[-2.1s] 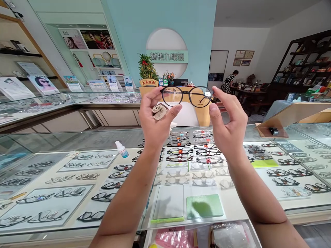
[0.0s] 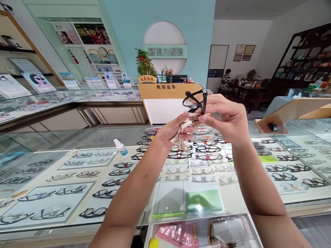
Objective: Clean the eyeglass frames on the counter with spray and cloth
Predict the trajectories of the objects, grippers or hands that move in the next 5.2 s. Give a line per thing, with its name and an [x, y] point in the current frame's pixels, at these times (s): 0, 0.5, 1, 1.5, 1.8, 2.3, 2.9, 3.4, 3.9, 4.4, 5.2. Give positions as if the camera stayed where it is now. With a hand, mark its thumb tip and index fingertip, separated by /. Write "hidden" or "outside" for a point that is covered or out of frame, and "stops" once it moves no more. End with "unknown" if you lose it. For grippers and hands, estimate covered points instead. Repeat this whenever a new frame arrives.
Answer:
black-framed eyeglasses: [197, 102] [212, 105] [224, 134] stops
clear-framed eyeglasses: [219, 125] [219, 125] [219, 125] [219, 125] [215, 124] [211, 114] [197, 145] [188, 143] [186, 143] [189, 146] [200, 135]
beige cleaning cloth: [183, 134] [181, 125] [180, 129] [181, 129] [179, 136] [186, 142] [183, 149] [178, 150] [177, 144] [167, 140] [186, 150]
left hand: [193, 106]/[197, 116] [194, 130]/[185, 125] [194, 133]/[183, 130] [194, 134]/[182, 132] [190, 142]/[179, 140] [193, 145]/[184, 145] [190, 134]/[186, 143] [190, 139]/[186, 139] [188, 139]/[184, 139] [174, 133]/[176, 130] [194, 146]/[194, 142]
right hand: [196, 120]/[198, 117] [215, 115]/[218, 114] [227, 128]/[223, 129] [225, 125]/[223, 125] [221, 124]/[220, 125] [211, 116]/[213, 117] [197, 137]/[194, 138] [193, 139]/[188, 142] [190, 142]/[191, 141] [194, 145]/[193, 146] [202, 131]/[203, 135]

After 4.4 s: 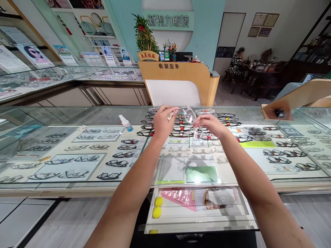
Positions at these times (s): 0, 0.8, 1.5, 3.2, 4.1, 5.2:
clear-framed eyeglasses: [191, 121] [203, 108] [215, 101] [213, 105] [203, 111] [201, 110]
beige cleaning cloth: [170, 116] [187, 127] [179, 131] [180, 138] stops
small spray bottle with blue liquid: [126, 123] [126, 123] [126, 123] [124, 120] [176, 115] [182, 118]
left hand: [177, 111]/[179, 109] [196, 125]/[196, 122] [181, 122]/[182, 118] [131, 116]/[124, 117] [170, 100]/[180, 110] [188, 115]/[184, 122]
right hand: [196, 124]/[195, 125] [205, 110]/[206, 115] [218, 102]/[215, 104] [214, 105]/[213, 107] [202, 112]/[205, 116] [201, 112]/[203, 115]

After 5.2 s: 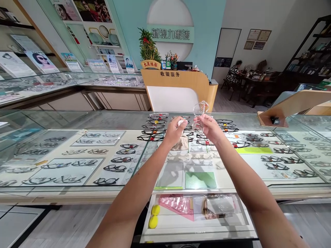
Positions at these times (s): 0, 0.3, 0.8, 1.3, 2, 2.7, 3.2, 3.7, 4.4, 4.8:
beige cleaning cloth: [181, 143] [181, 143] [181, 143] [181, 143] [181, 143] [181, 143] [179, 139] [185, 130] [192, 130] [193, 134]
small spray bottle with blue liquid: [182, 123] [170, 117] [139, 125] [119, 130] [123, 132] stops
left hand: [187, 121]/[184, 127] [176, 114]/[173, 119] unknown
right hand: [200, 118]/[201, 121] [200, 118]/[201, 120] [202, 115]/[202, 117] [203, 115]/[202, 117] [205, 113]/[203, 116] [204, 114]/[203, 116] [204, 114]/[203, 117] [202, 115]/[203, 119] [198, 118]/[200, 121] [197, 119]/[198, 123]

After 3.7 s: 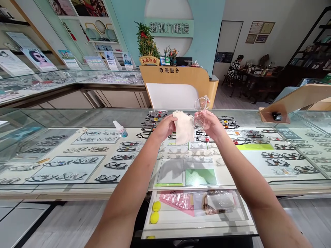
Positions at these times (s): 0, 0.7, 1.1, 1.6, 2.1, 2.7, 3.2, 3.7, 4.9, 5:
clear-framed eyeglasses: [201, 112] [200, 112] [196, 113] [196, 113] [196, 113] [197, 112] [193, 113] [191, 114] [195, 113] [194, 114]
beige cleaning cloth: [184, 127] [191, 127] [192, 131] [191, 129] [192, 129] [196, 126] [188, 127] [188, 129] stops
left hand: [178, 119]/[179, 118] [193, 126]/[193, 123] [198, 127]/[195, 129] [197, 127]/[196, 124] [201, 134]/[198, 126] [204, 129]/[200, 123] [195, 117]/[193, 117] [188, 114]/[192, 118] [195, 123]/[196, 122] [198, 126]/[197, 123]
right hand: [202, 112]/[203, 115] [197, 114]/[200, 117] [196, 116]/[197, 119] [197, 114]/[198, 118] [200, 113]/[197, 116] [200, 111]/[198, 116] [195, 114]/[194, 119] [193, 115]/[191, 115] [196, 112]/[192, 114] [197, 111]/[193, 114]

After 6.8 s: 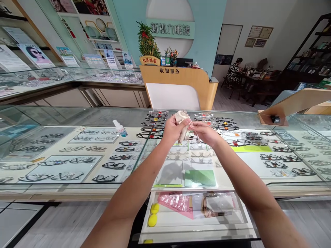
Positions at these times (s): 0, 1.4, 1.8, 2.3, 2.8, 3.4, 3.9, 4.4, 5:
clear-framed eyeglasses: [189, 127] [185, 128] [190, 124] [190, 124] [189, 125] [186, 123] [191, 112] [185, 113] [189, 114]
beige cleaning cloth: [183, 124] [179, 126] [182, 124] [183, 123] [180, 124] [179, 123] [178, 118] [172, 115] [172, 122]
left hand: [193, 119]/[187, 118] [184, 113]/[181, 122] [184, 114]/[186, 119] [190, 123]/[188, 117] [182, 114]/[184, 118] [180, 110]/[181, 118] [172, 106]/[181, 107] [164, 104]/[172, 105] [184, 116]/[181, 108]
right hand: [189, 126]/[189, 129] [186, 129]/[184, 131] [190, 124]/[190, 128] [191, 123]/[190, 127] [188, 125]/[187, 127] [187, 127]/[185, 128] [193, 118]/[194, 122] [181, 133]/[182, 135] [201, 118]/[201, 122]

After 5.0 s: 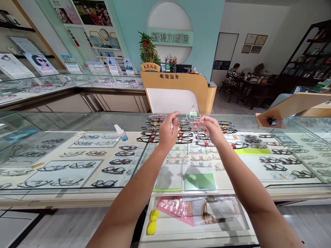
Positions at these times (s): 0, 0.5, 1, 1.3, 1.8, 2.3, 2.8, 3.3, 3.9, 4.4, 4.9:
clear-framed eyeglasses: [188, 118] [193, 127] [195, 91] [197, 79] [194, 74] [195, 74] [193, 71] [192, 68] [190, 72] [196, 70] [192, 71]
beige cleaning cloth: [172, 126] [180, 128] [170, 100] [171, 91] [161, 83] [153, 83] [156, 84] [154, 84] [161, 85] [161, 85] [165, 87]
left hand: [183, 120]/[180, 112] [194, 136]/[187, 117] [191, 94]/[174, 85] [191, 81]/[175, 74] [195, 94]/[161, 67] [188, 93]/[164, 69] [190, 87]/[164, 61] [183, 82]/[162, 58] [188, 88]/[161, 59] [187, 87]/[168, 65] [188, 86]/[170, 65]
right hand: [200, 122]/[200, 125] [199, 130]/[200, 133] [200, 102]/[209, 84] [200, 90]/[212, 65] [206, 93]/[225, 61] [207, 92]/[227, 63] [208, 86]/[222, 69] [209, 86]/[218, 66] [204, 90]/[208, 76] [206, 86]/[224, 57] [203, 89]/[222, 54]

